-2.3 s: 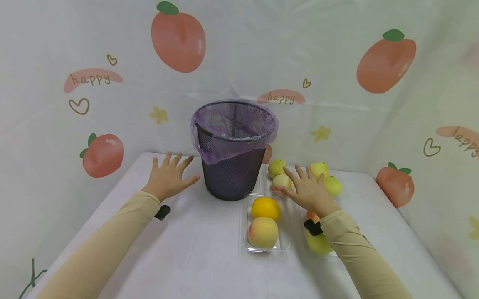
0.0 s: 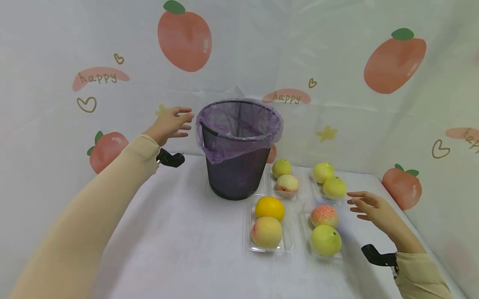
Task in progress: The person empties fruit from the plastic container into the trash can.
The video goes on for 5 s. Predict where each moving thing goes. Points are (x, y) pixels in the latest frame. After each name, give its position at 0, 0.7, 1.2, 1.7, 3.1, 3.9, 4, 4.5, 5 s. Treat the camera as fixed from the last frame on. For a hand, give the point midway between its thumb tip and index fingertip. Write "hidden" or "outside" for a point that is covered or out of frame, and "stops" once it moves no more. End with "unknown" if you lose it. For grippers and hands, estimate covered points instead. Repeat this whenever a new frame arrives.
clear plastic container: (324, 236) (324, 236) (324, 236) (324, 236) (317, 230) (310, 227) (309, 226) (313, 223) (309, 211)
red speckled peach: (324, 217) (324, 217) (324, 217) (324, 217) (322, 215) (318, 213) (317, 213) (319, 209) (319, 198)
green pear: (326, 240) (326, 240) (326, 240) (326, 240) (324, 240) (318, 238) (318, 236) (324, 232) (324, 220)
left hand: (189, 111) (204, 111) stops
right hand: (349, 199) (343, 222) (341, 228) (341, 227) (342, 231) (344, 227) (345, 227) (353, 225) (355, 215)

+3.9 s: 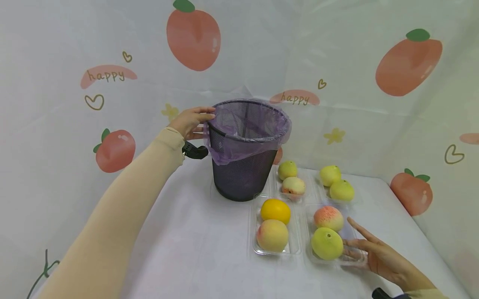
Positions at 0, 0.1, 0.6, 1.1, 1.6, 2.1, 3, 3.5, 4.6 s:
clear plastic container: (330, 237) (330, 236) (335, 233) (334, 221) (332, 207) (329, 195) (323, 164) (322, 140) (308, 106)
red speckled peach: (329, 218) (327, 218) (330, 214) (331, 203) (330, 189) (327, 177) (320, 147) (320, 122) (311, 92)
green pear: (327, 243) (327, 242) (333, 238) (334, 226) (331, 211) (327, 198) (320, 168) (318, 141) (301, 109)
right hand: (353, 232) (354, 232) (362, 230) (365, 220) (362, 207) (359, 196) (352, 160) (352, 132) (335, 87)

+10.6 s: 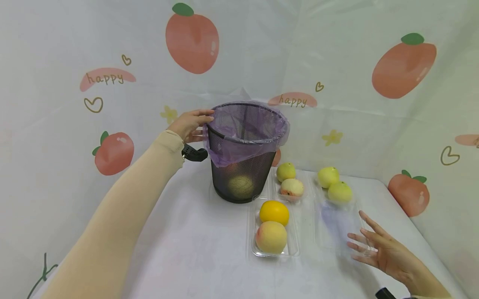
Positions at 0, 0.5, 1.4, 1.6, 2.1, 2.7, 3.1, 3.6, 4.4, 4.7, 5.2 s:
clear plastic container: (342, 227) (335, 241) (332, 244) (331, 243) (329, 242) (322, 247) stops
right hand: (364, 224) (361, 235) (361, 242) (358, 241) (355, 240) (371, 217) (336, 204) (300, 215) (292, 224) (291, 226) (289, 221)

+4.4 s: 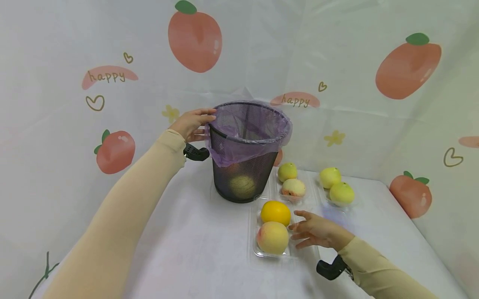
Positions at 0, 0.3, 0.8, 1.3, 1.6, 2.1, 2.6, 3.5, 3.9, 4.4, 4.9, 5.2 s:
clear plastic container: (275, 229) (275, 229) (274, 229) (271, 228) (271, 228) (269, 227) (271, 224) (294, 205) (303, 199) (313, 190) (319, 178) (323, 165)
yellow lemon: (276, 213) (276, 213) (273, 213) (269, 212) (268, 211) (267, 211) (270, 207) (293, 188) (301, 180) (310, 171) (315, 158) (320, 147)
pale yellow peach: (272, 238) (272, 238) (269, 238) (266, 237) (266, 237) (264, 236) (266, 231) (290, 211) (299, 204) (309, 195) (316, 182) (320, 169)
right hand: (293, 224) (293, 227) (291, 221) (288, 219) (288, 220) (287, 219) (292, 217) (318, 199) (328, 193) (338, 185) (344, 171) (349, 160)

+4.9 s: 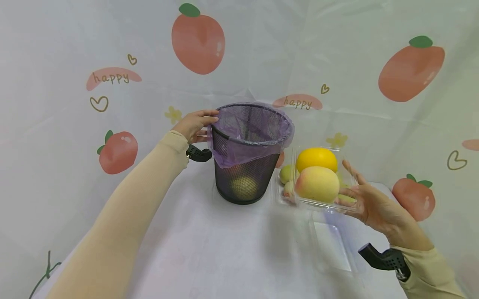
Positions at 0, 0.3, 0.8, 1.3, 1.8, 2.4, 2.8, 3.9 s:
clear plastic container: (321, 180) (325, 167) (329, 151) (329, 135) (324, 126) (318, 116) (315, 111) (308, 103)
yellow lemon: (317, 160) (322, 149) (326, 134) (327, 120) (325, 112) (321, 101) (319, 95) (310, 86)
pale yellow peach: (317, 184) (322, 171) (325, 154) (325, 137) (316, 129) (309, 119) (305, 115) (300, 112)
right hand: (346, 173) (351, 163) (356, 145) (356, 128) (350, 116) (342, 99) (338, 91) (322, 81)

